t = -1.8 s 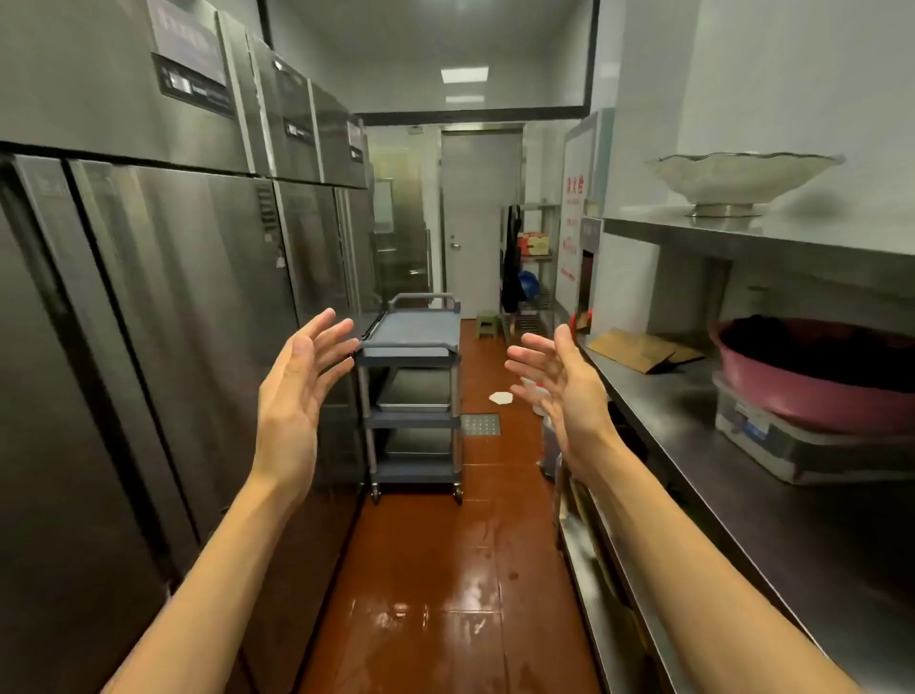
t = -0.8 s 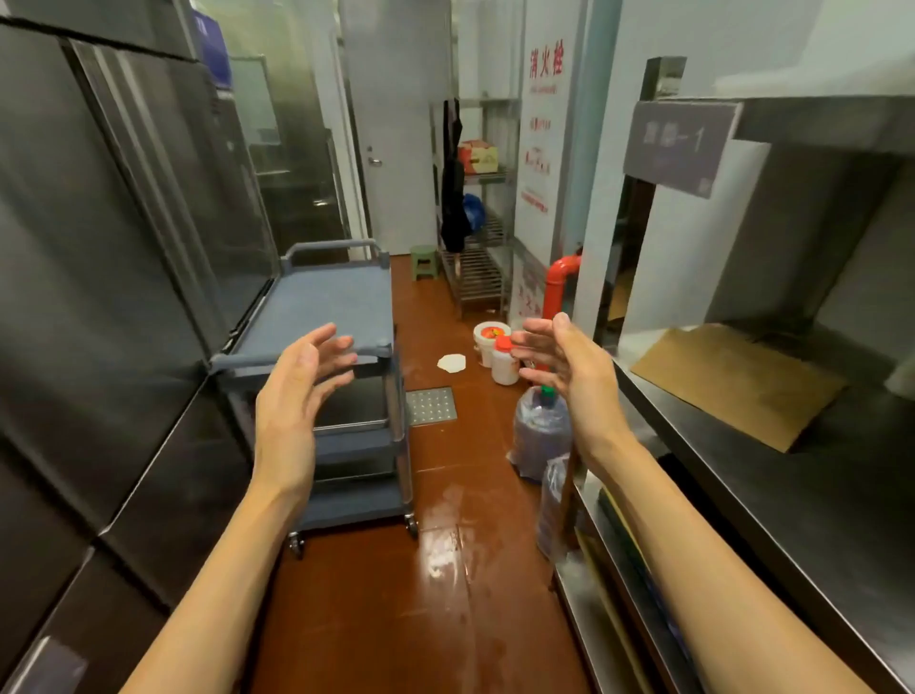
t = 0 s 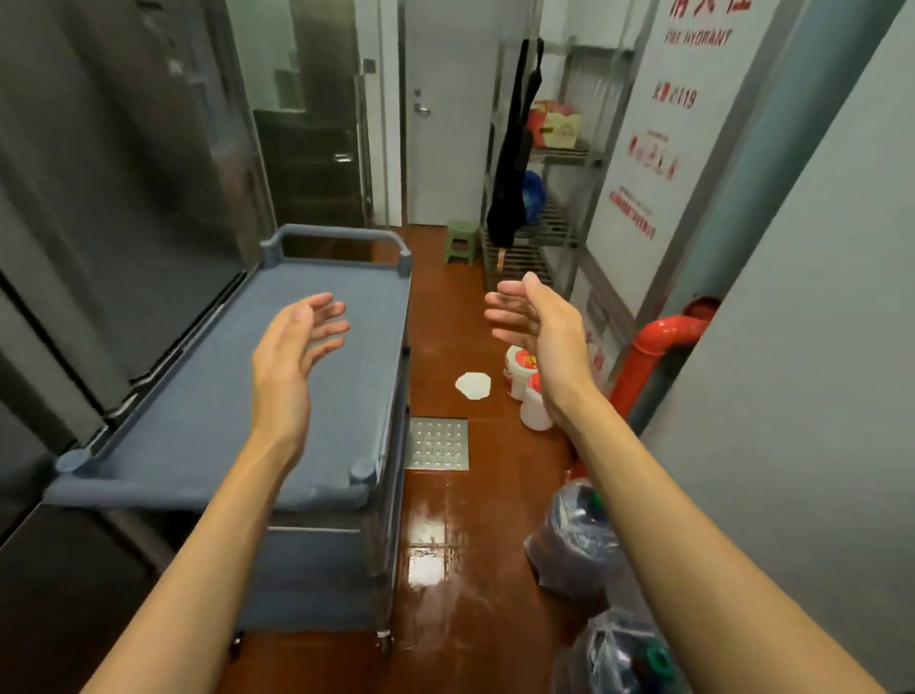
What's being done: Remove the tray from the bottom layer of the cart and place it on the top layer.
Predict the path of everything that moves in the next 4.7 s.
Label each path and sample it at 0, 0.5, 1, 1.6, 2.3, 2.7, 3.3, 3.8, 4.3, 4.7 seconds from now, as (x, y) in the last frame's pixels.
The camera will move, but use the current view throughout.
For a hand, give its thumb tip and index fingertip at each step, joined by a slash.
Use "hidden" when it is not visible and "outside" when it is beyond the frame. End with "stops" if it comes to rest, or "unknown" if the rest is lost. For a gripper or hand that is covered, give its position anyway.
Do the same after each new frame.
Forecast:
silver metal baking tray: (293, 514) (293, 514) (293, 514) (293, 514) (293, 514) (293, 514) (375, 456) (392, 425) (398, 407) (415, 388)
left hand: (305, 309)/(334, 298) (350, 224)/(360, 223) (300, 223)/(303, 224) (319, 284)/(317, 284) (420, 402)/(422, 406) (399, 461)/(382, 471) (380, 480)/(372, 484) (395, 457)/(391, 458) (417, 429)/(413, 426) (436, 392)/(423, 399)
right hand: (530, 281)/(498, 290) (480, 200)/(461, 212) (389, 186)/(378, 197) (354, 229)/(353, 240) (429, 371)/(423, 376) (404, 389)/(403, 390) (393, 403)/(386, 409) (412, 367)/(406, 374) (424, 355)/(416, 357) (430, 328)/(427, 330)

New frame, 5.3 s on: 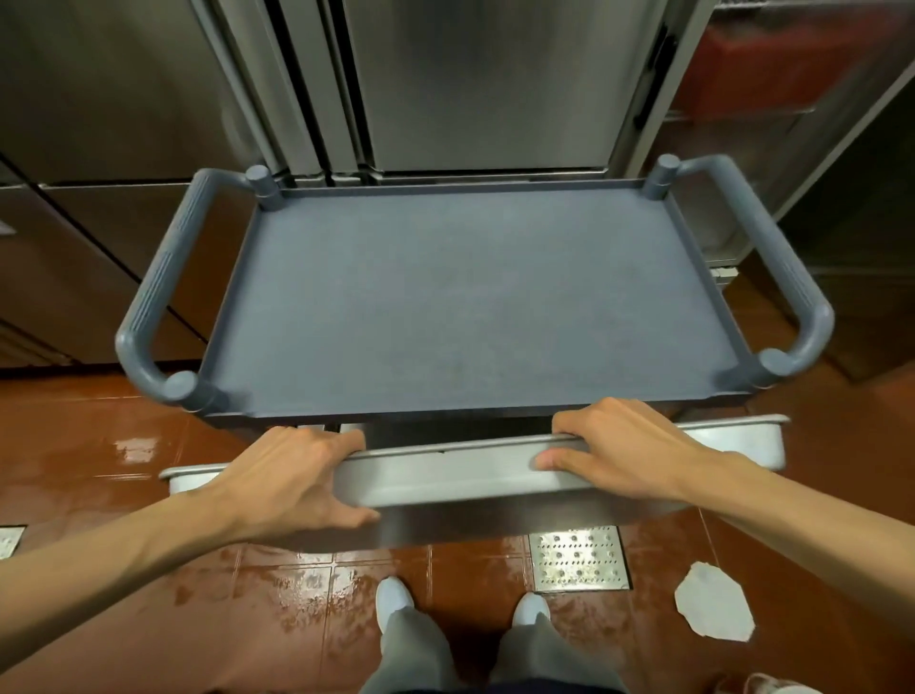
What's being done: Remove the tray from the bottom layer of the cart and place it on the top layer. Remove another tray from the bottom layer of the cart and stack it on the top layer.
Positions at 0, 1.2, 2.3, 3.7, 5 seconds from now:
silver metal baking tray: (460, 479) (397, 76) (452, 239) (455, 269) (455, 269)
silver metal baking tray: hidden (442, 393) hidden (447, 467) (465, 453)
left hand: (381, 519)/(349, 472) (338, 257)/(300, 201) (427, 367)/(397, 359) (393, 460)/(394, 455) (386, 490)/(360, 447)
right hand: (533, 458)/(580, 458) (478, 238)/(541, 187) (497, 362)/(511, 339) (499, 465)/(490, 453) (552, 462)/(557, 452)

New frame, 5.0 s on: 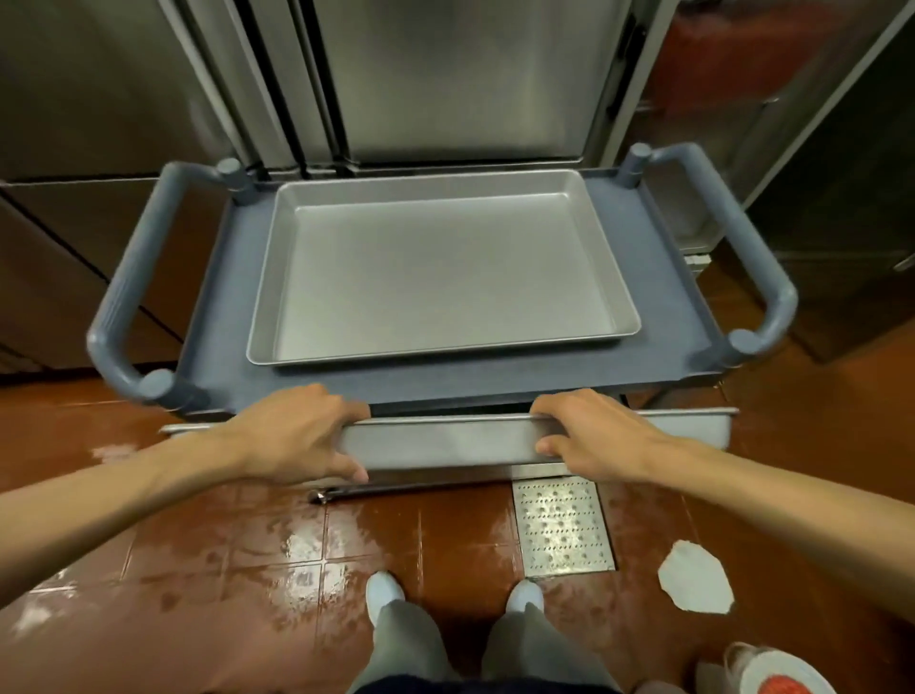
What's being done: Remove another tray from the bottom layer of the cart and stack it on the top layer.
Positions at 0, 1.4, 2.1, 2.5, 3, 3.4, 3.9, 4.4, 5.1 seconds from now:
silver metal baking tray: (450, 441) (438, 188) (441, 273) (439, 273) (439, 280) stops
left hand: (372, 477)/(345, 437) (373, 201)/(326, 171) (379, 348)/(368, 338) (391, 355)/(366, 348) (426, 470)/(417, 469) (417, 482)/(416, 475) (422, 483)/(420, 473) (433, 478)/(431, 465) (428, 477)/(429, 457)
right hand: (534, 444)/(538, 435) (520, 177)/(525, 166) (524, 334)/(507, 331) (490, 345)/(508, 347) (449, 441)/(441, 436) (466, 481)/(462, 472) (473, 477)/(474, 472) (482, 474)/(479, 464) (492, 468)/(488, 462)

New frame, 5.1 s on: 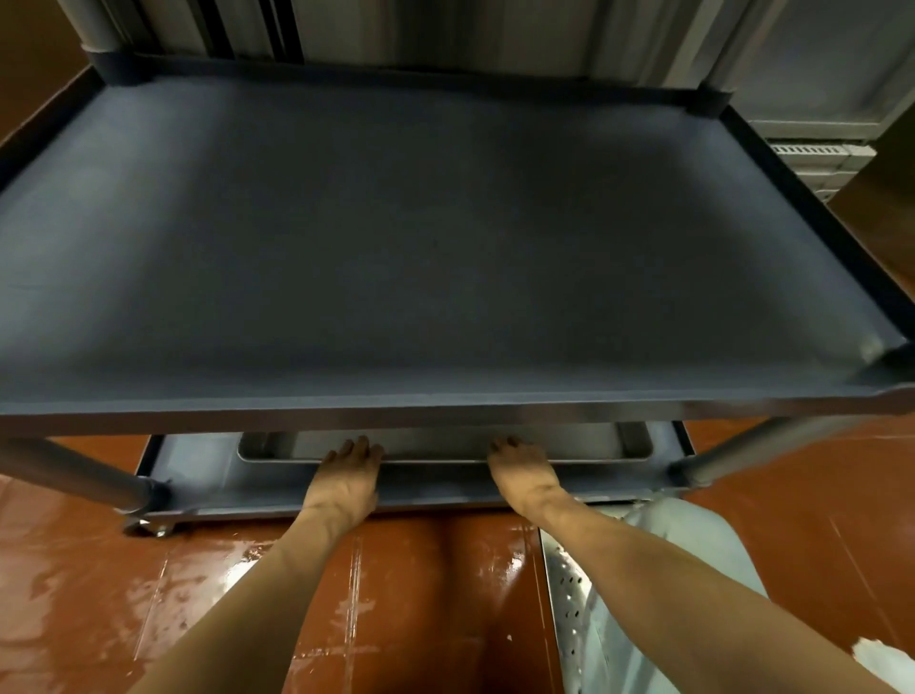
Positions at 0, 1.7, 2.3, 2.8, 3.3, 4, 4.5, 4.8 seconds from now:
silver metal baking tray: (443, 444) hidden hidden hidden hidden outside outside outside

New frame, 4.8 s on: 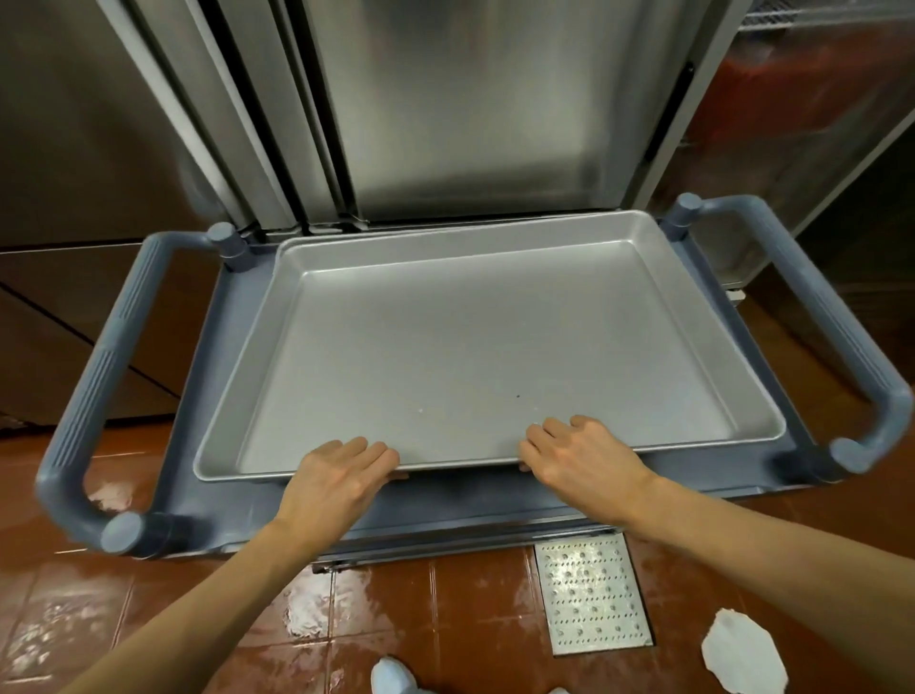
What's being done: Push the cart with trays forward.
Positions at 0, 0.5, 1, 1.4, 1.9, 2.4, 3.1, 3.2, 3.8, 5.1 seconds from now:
silver metal baking tray: (479, 343) (453, 342) (457, 341) (454, 348) (488, 336) stops
left hand: (383, 457)/(374, 472) (391, 441)/(380, 457) (417, 466)/(394, 458) (355, 469)/(380, 462) (492, 356)/(501, 365) (753, 154)/(781, 155) outside outside outside (847, 272)/(840, 270)
right hand: (558, 464)/(552, 461) (566, 450)/(549, 447) (520, 451)/(543, 435) (564, 451)/(550, 450) (567, 347)/(548, 367) outside outside outside outside (761, 162)/(763, 174)

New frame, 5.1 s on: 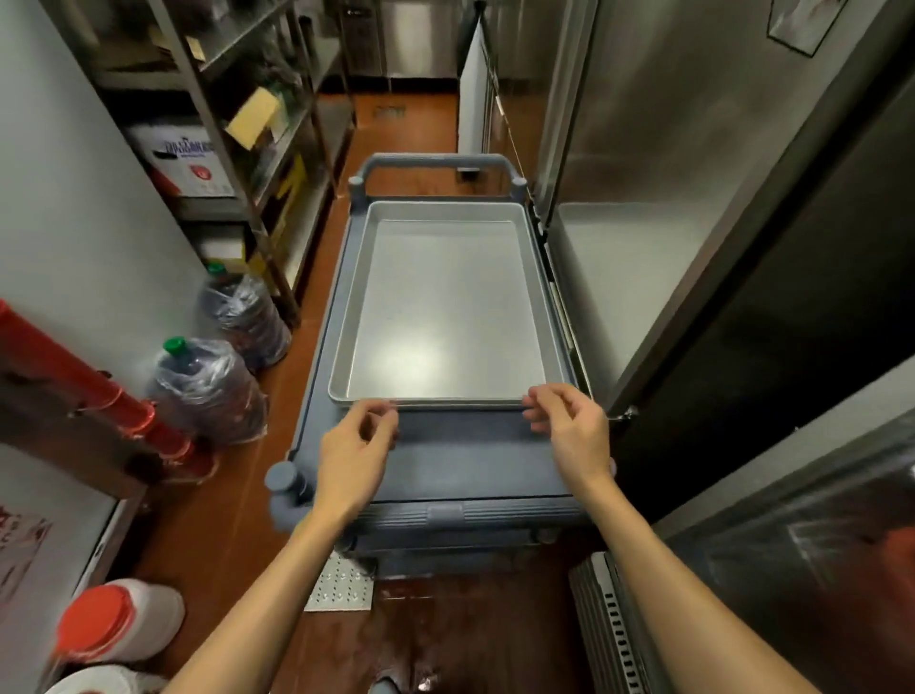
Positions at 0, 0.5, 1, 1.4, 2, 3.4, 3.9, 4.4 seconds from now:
blue-grey three-tier cart: (450, 444) (447, 438) (442, 416) (439, 369) (441, 305) (433, 190) (441, 178) (441, 177)
left hand: (391, 414)/(397, 416) (410, 468)/(390, 490) (404, 430)/(385, 458) (399, 365)/(384, 391) (407, 284)/(390, 307) (411, 151)/(402, 167) (424, 139)/(416, 152) (430, 132)/(425, 144)
right hand: (539, 391)/(527, 396) (526, 466)/(539, 483) (519, 431)/(533, 453) (499, 367)/(511, 390) (490, 285)/(501, 303) (467, 151)/(474, 162) (477, 137)/(485, 147) (478, 136)/(487, 149)

